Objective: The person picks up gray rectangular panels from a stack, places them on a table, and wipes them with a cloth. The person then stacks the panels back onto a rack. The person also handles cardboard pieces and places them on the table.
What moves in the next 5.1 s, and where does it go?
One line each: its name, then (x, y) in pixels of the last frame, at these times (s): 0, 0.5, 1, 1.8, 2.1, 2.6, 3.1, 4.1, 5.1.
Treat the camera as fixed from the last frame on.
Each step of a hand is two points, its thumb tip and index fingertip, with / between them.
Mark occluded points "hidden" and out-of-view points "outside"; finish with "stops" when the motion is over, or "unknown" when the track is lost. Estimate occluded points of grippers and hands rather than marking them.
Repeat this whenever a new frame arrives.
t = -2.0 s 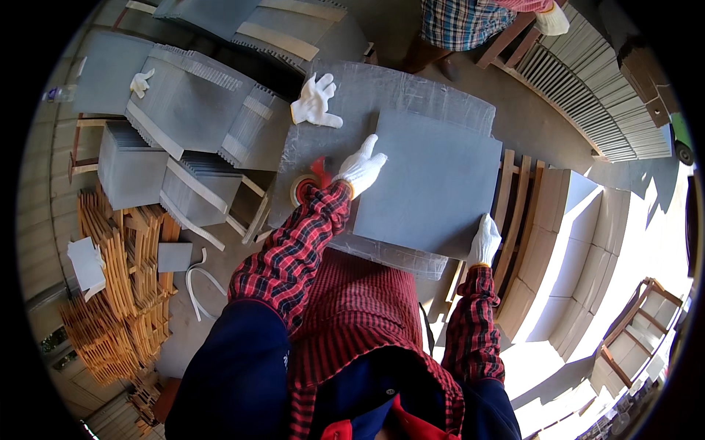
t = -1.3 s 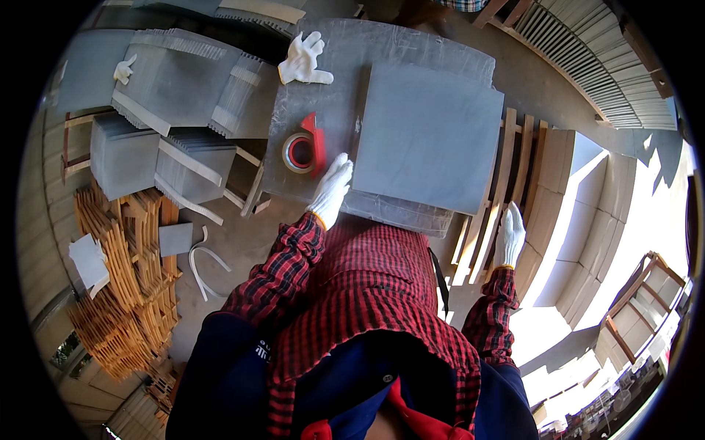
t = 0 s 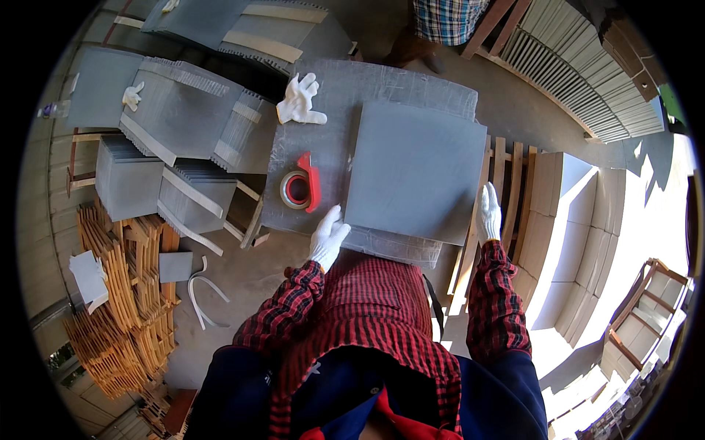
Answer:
white work glove with yellow cuff: (133, 96) (133, 96) (133, 96) (133, 96) (133, 96) (133, 96) (133, 96) (133, 96) (145, 164)
left hand: (348, 226)/(338, 206) (350, 229)/(342, 208) (261, 285)/(263, 274) (208, 278)/(213, 271) (190, 268)/(198, 263) (152, 249)/(160, 245) (124, 215)/(125, 214) (127, 220)/(132, 223) (137, 227)/(134, 226)
right hand: (482, 189)/(486, 182) (477, 163)/(494, 162) (288, 248)/(285, 236) (220, 224)/(223, 218) (207, 219)/(213, 214) (180, 218)/(185, 213) (179, 249)/(184, 244) (140, 152)/(145, 138) (145, 162)/(149, 163)

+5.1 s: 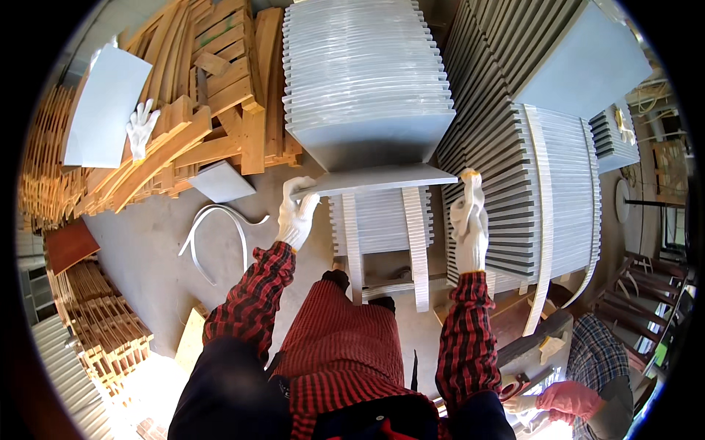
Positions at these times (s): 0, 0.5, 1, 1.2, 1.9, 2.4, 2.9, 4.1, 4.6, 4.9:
gray square panel: (377, 179) (394, 212) (388, 242) (384, 235) (382, 232) (387, 235) (391, 234) (386, 232) (388, 232) (393, 231)
white work glove with yellow cuff: (467, 200) (454, 170) (443, 236) (438, 226) (421, 232) (421, 234) (333, 208) (377, 272) (429, 226) (337, 184)
left hand: (317, 196)/(307, 182) (325, 206)/(328, 200) (347, 218)/(338, 220) (349, 212)/(334, 216) (347, 220)/(330, 214) (329, 272)/(341, 275) (322, 265)/(347, 267) (324, 264)/(346, 267) (323, 268)/(341, 267) (320, 270)/(341, 267)
right hand: (477, 207)/(466, 202) (452, 176)/(457, 167) (453, 230)/(439, 222) (448, 225)/(432, 230) (414, 258)/(418, 240) (401, 249)/(411, 233) (343, 231)/(331, 220) (370, 293)/(370, 277) (420, 247)/(416, 230) (342, 212)/(332, 204)

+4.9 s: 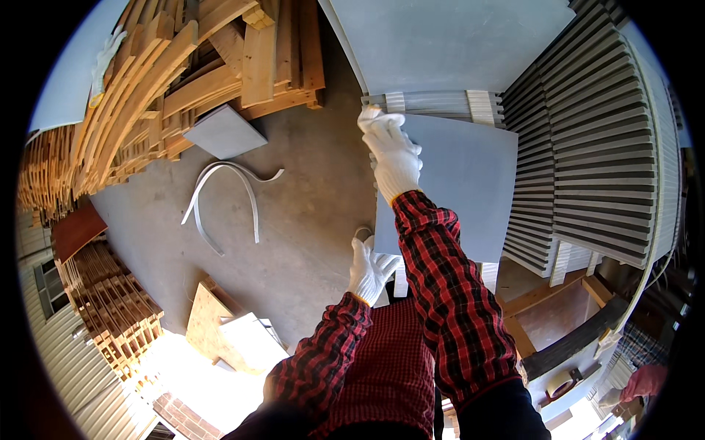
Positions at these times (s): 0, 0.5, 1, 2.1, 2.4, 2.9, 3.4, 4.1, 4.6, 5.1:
gray square panel: (449, 187) (441, 186) (447, 186) (442, 186) (442, 187) (443, 200) (421, 324) (447, 432) (469, 431) (493, 417)
white work glove with yellow cuff: (377, 120) (426, 191) hidden hidden hidden hidden outside stops
left hand: (354, 238)/(381, 234) (351, 240)/(367, 243) (362, 223)/(373, 226) (382, 228)/(369, 221) (357, 267)/(352, 260) (367, 218)/(380, 222) (342, 300)/(347, 295) (432, 417)/(425, 392) (469, 422)/(459, 403) (492, 406)/(480, 395)
right hand: (386, 156)/(372, 143) (453, 207)/(442, 188) unknown

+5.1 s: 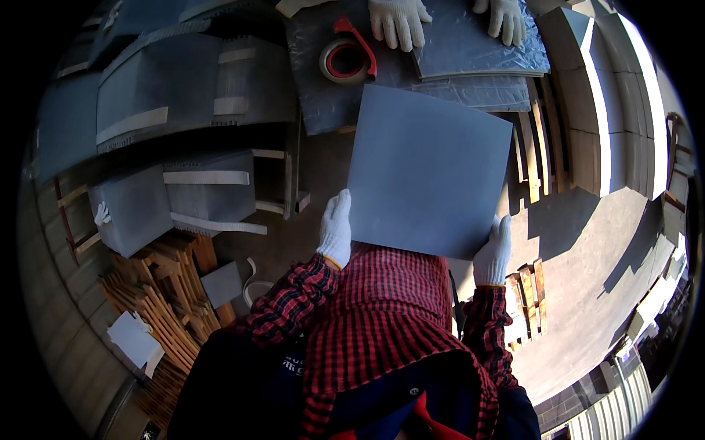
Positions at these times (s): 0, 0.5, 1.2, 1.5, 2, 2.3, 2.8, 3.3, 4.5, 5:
gray square panel: (426, 172) (441, 161) (445, 166) (444, 166) (442, 166) (442, 170) (477, 159) (495, 105) (562, 85) (512, 34)
left hand: (342, 190)/(351, 193) (376, 182)/(361, 193) (368, 174)/(351, 188) (370, 175)/(348, 190) (368, 164)/(358, 187) (373, 175)/(362, 183) (389, 165)/(388, 176) (401, 103)/(390, 103) (342, 39)/(380, 47) (367, 7)/outside
right hand: (508, 218)/(481, 207) (496, 196)/(490, 197) (472, 205)/(477, 196) (467, 167)/(492, 142) (490, 195)/(502, 175) (519, 157)/(501, 162) (558, 178)/(542, 169) (564, 134)/(544, 130) (625, 104)/(595, 76) (590, 65)/(568, 47)

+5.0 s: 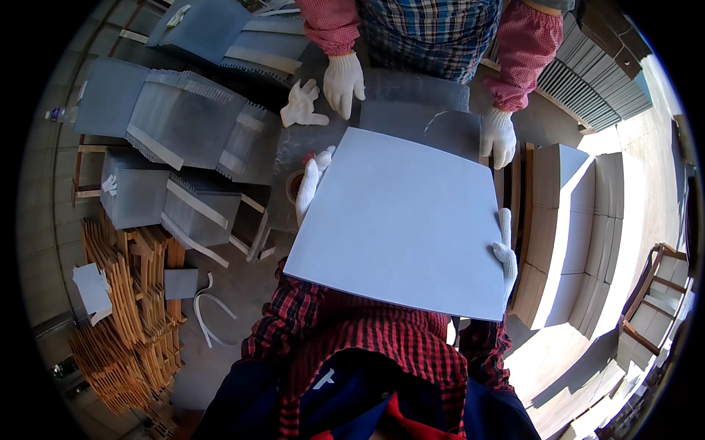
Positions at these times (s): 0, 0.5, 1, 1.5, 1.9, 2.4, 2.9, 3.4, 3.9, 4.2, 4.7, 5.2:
gray square panel: (403, 220) (419, 168) (412, 162) (414, 161) (414, 161) (410, 158) (415, 166) (419, 155) stops
left hand: (308, 171)/(329, 148) (358, 161)/(358, 145) (364, 166)/(353, 154) (365, 187)/(349, 163) (362, 234)/(346, 200) (360, 209)/(356, 208) (383, 219)/(375, 201) (265, 304)/(263, 297) (243, 297)/(246, 289) (207, 287)/(212, 284) (156, 256)/(155, 254) (131, 226)/(120, 222)
right hand: (497, 243)/(497, 215) (486, 194)/(491, 171) (475, 182)/(477, 166) (476, 182)/(480, 167) (478, 228)/(497, 200) (464, 234)/(478, 215) (475, 229)/(485, 205) (355, 282)/(358, 277) (339, 271)/(345, 264) (265, 228)/(265, 224) (180, 217)/(185, 208) (123, 174)/(136, 154)

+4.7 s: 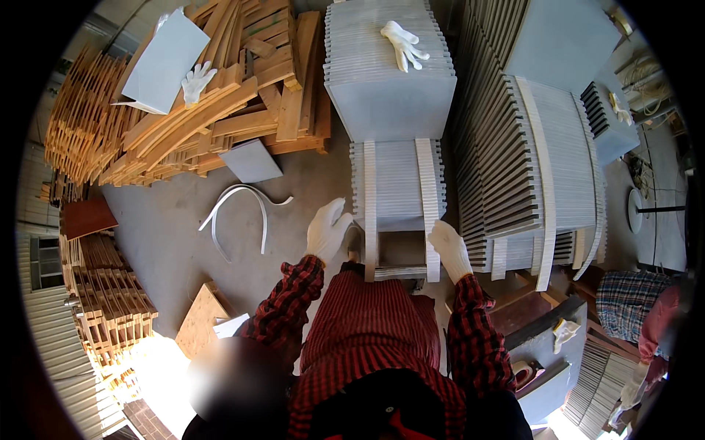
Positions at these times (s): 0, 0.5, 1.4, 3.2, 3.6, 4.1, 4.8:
gray square panel: (393, 109) (403, 112) (410, 154) (400, 203) stops
white work glove with yellow cuff: (403, 45) (403, 45) (403, 45) (463, 102) (446, 188) (370, 163) (329, 220)
left hand: (351, 216)/(343, 200) (353, 116)/(348, 87) (357, 158)/(363, 148) (368, 82)/(377, 62) (371, 89)/(390, 56) stops
right hand: (432, 234)/(438, 224) (447, 79)/(476, 93) (496, 148)/(469, 137) (462, 100)/(468, 99) (444, 184)/(449, 177) (377, 185)/(372, 158) (340, 226)/(334, 215)

